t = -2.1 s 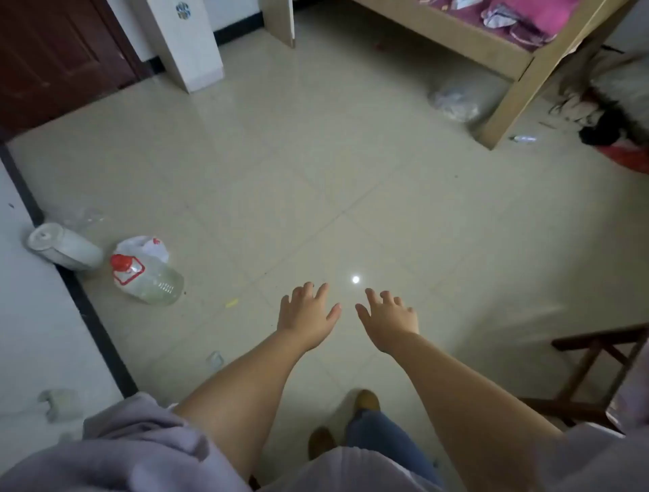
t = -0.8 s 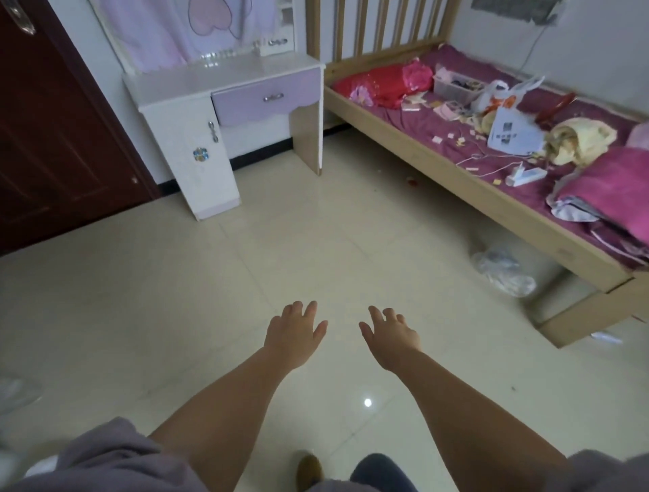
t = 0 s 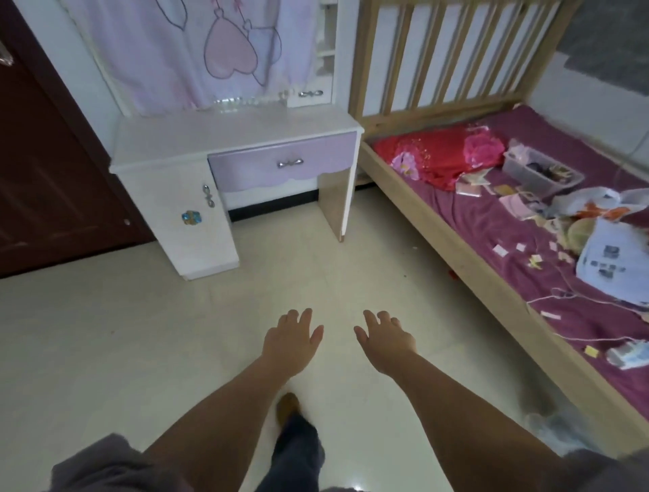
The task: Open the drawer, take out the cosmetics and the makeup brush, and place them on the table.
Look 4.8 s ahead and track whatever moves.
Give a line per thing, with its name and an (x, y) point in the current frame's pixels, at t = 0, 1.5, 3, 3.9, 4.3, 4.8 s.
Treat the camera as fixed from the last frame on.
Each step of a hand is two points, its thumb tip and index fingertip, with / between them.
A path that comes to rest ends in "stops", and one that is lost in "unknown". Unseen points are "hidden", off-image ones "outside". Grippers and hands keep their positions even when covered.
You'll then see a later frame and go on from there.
lilac-front drawer: (284, 162) (290, 164) (298, 183) (300, 159) stops
maroon lip pen with pale cap: hidden hidden (326, 172) (326, 172) (329, 173) (316, 126)
red lip pencil: hidden hidden (329, 172) (329, 172) (332, 172) (331, 123)
left hand: (320, 333)/(307, 314) (281, 163)/(284, 169) (294, 200)/(296, 202) (319, 164)/(319, 162) (321, 164)/(319, 163) (310, 117)/(309, 113)
right hand: (358, 326)/(366, 311) (300, 164)/(298, 172) (312, 198)/(311, 193) (330, 161)/(326, 164) (327, 162)/(327, 166) (325, 115)/(326, 112)

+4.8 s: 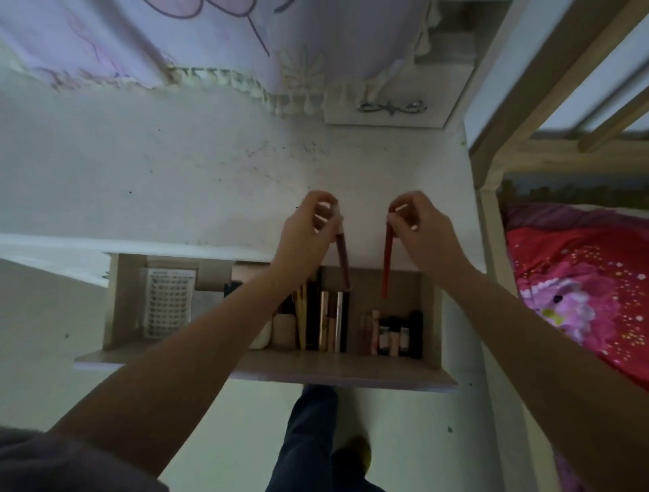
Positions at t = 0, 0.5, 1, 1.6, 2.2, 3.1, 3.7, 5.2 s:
maroon lip pen with pale cap: (342, 250) (353, 185) (353, 177) stops
red lip pencil: (387, 254) (360, 186) (360, 178) stops
black eyeliner pen: (345, 322) (345, 322) (345, 322) (344, 329) (327, 222) (344, 179) stops
translucent pink lip gloss: (365, 334) (365, 334) (365, 334) (365, 332) (377, 224) (373, 179) stops
silver cosmetic pen: (339, 322) (339, 322) (339, 322) (339, 322) (339, 322) (339, 322) (339, 328) (330, 175)
slim pink lip balm: (375, 333) (375, 333) (375, 333) (375, 333) (375, 333) (375, 333) (372, 337) (385, 181)
left hand: (338, 215)/(337, 204) (352, 142)/(350, 138) (347, 267)/(348, 269) (338, 304)/(343, 280) (327, 193)/(327, 179) (336, 304)/(347, 293) (338, 309)/(339, 299) (325, 317)/(327, 298)
right hand: (387, 214)/(391, 208) (360, 143)/(363, 144) (393, 236)/(386, 234) (369, 324)/(365, 310) (380, 199)/(379, 196) (375, 296)/(374, 300) (370, 320)/(370, 324) (387, 339)/(380, 310)

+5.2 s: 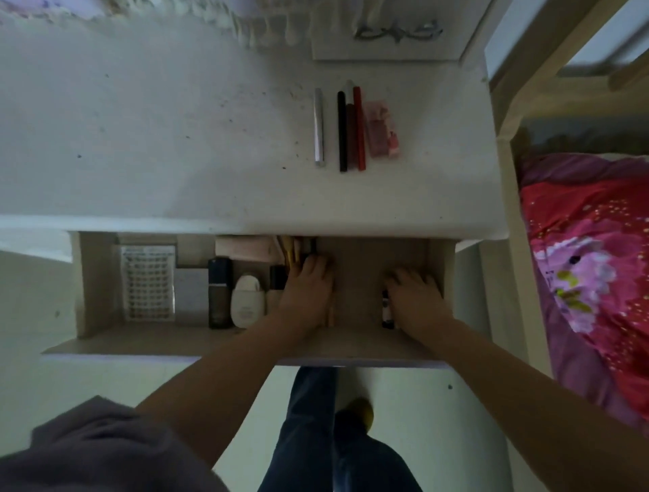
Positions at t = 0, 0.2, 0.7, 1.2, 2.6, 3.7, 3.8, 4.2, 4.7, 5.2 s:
peach concealer tube: (331, 304) (331, 306) (322, 252) (314, 140) (318, 125) stops
white tube with black ends: (387, 309) (387, 311) (387, 266) (403, 141) (401, 132) stops
gold mascara tube: (321, 297) (321, 297) (321, 297) (321, 297) (317, 248) (307, 123) stops
small beige concealer with black cap: (396, 310) (396, 310) (396, 310) (396, 310) (384, 270) (415, 132) stops
white tube with black ends: (409, 312) (409, 312) (409, 312) (409, 312) (409, 312) (409, 312) (409, 312) (406, 312) (394, 300) (447, 153)
long black eyebrow pencil: (312, 287) (312, 287) (312, 287) (312, 287) (312, 287) (312, 287) (312, 287) (315, 290) (329, 289) (270, 164)
left hand: (323, 293)/(325, 272) (319, 297)/(321, 279) (314, 203)/(323, 192) (318, 86)/(316, 91) (310, 218)/(317, 200) (302, 289)/(314, 278) (301, 275)/(311, 251) (313, 257)/(310, 227) (329, 266)/(327, 226) (259, 116)/(222, 46)
right hand: (392, 313)/(384, 282) (389, 313)/(387, 293) (387, 237)/(385, 234) (406, 103)/(402, 109) (382, 252)/(385, 246) (406, 295)/(393, 271) (408, 305)/(401, 277) (407, 304)/(404, 291) (388, 306)/(387, 295) (453, 122)/(457, 121)

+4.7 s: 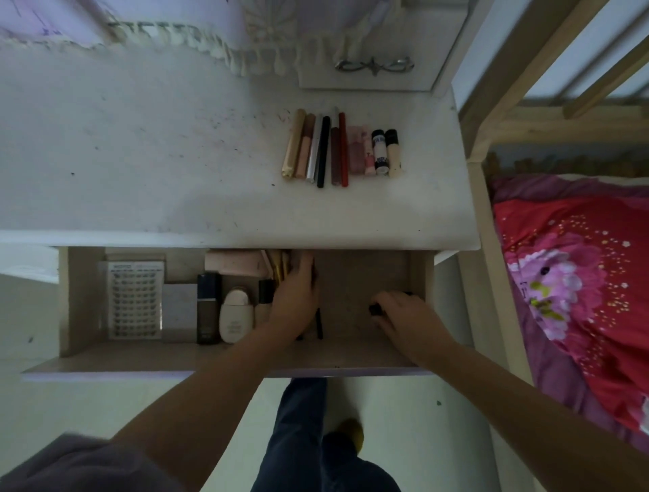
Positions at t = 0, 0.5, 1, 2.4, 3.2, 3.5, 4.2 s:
white tube with black ends: (379, 309) (422, 171) (406, 152) stops
long black eyebrow pencil: (316, 299) (261, 181) (282, 153) stops
slim black makeup pencil: (296, 297) (296, 297) (296, 297) (228, 181) (278, 155) stops
navy lipstick tube: (407, 319) (407, 319) (407, 319) (427, 217) (422, 154) stops
short black makeup pencil: (293, 299) (293, 299) (293, 299) (293, 299) (293, 299) (293, 299) (322, 287)
left hand: (317, 277)/(314, 239) (250, 136)/(217, 74) (269, 132)/(268, 112) (220, 139)/(223, 119) (237, 171)/(247, 169) (280, 279)/(283, 287) (294, 286)/(288, 290)
right hand: (373, 314)/(372, 304) (426, 144)/(429, 142) (424, 135)/(423, 131) (432, 182)/(416, 178) (383, 190)/(369, 185) (307, 286)/(307, 294) (319, 292)/(322, 274)

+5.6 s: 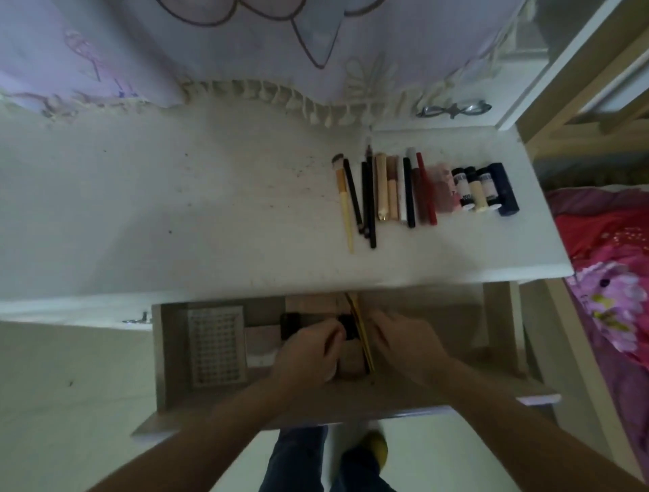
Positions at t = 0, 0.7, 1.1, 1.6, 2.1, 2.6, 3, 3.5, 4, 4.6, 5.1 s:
thin yellow makeup brush: (360, 333) (375, 341) (384, 347) (298, 174) (318, 194) stops
fluffy yellow makeup brush: (365, 331) (390, 316) (408, 323) (334, 184) (334, 199) stops
beige foundation bottle with black cap: (351, 348) (351, 348) (351, 348) (351, 348) (351, 348) (353, 344) (358, 334) (360, 335) (295, 242) (318, 106) (319, 110)
thin black-handled makeup brush: hidden (368, 351) (368, 351) (368, 351) (368, 351) (357, 323) (369, 331) (366, 326) (348, 267) (308, 210) (306, 191)
left hand: (342, 329)/(347, 340) (364, 309)/(362, 311) (386, 330)/(380, 337) (303, 184)/(292, 192) (319, 269)/(311, 285) (359, 350)/(335, 320) (363, 344)/(338, 323) (361, 349)/(344, 328) (310, 264)/(291, 234) (324, 130)/(315, 114) (273, 206)/(270, 201)
right hand: (367, 327)/(364, 311) (397, 322)/(398, 313) (401, 328)/(410, 326) (322, 175)/(334, 171) (348, 281)/(351, 281) (371, 343)/(373, 343) (370, 326)/(373, 313) (380, 322)/(379, 312) (330, 249)/(334, 248) (308, 174)/(312, 163) (319, 267)/(312, 267)

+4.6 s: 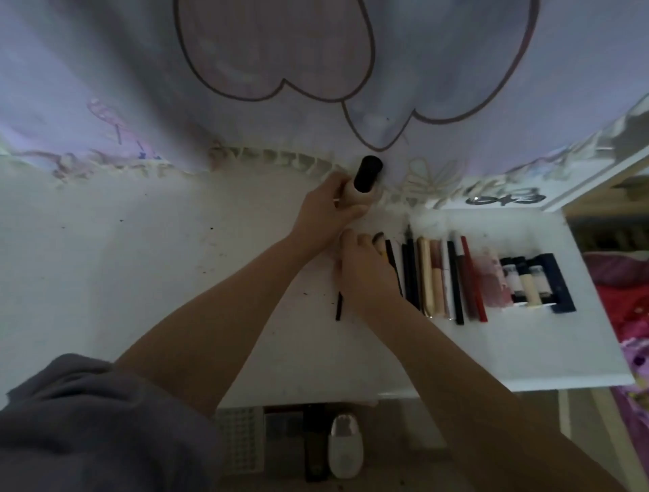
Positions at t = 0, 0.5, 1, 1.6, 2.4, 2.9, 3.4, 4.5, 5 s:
white oval cosmetic bottle: (346, 446) (346, 446) (350, 445) (312, 440) (317, 169) (313, 184) stops
pale pink squeeze tube: (353, 402) (353, 402) (333, 379) (388, 426) (342, 171) (344, 157) (344, 157) (344, 157) hidden
square silver compact: (284, 441) (284, 441) (284, 441) (284, 441) (284, 441) (284, 441) (289, 445) (267, 317) (304, 263)
dark rectangular foundation bottle: (316, 442) (316, 442) (316, 442) (316, 442) (316, 442) (316, 442) (315, 439) (361, 260) (324, 191)
left hand: (364, 209)/(355, 190) (314, 307)/(313, 302) (349, 424)/(339, 399) (304, 428)/(303, 414) (330, 176)/(312, 163) (278, 256)/(278, 254) (281, 421)/(285, 382) (232, 306)/(237, 300) (278, 259)/(277, 282)
right hand: (345, 254)/(348, 239) (371, 392)/(360, 383) (349, 390)/(350, 365) (393, 424)/(381, 411) (341, 157)/(344, 150) (320, 204)/(311, 187) (319, 411)/(316, 375) (350, 251)/(360, 214) (319, 176)/(334, 157)

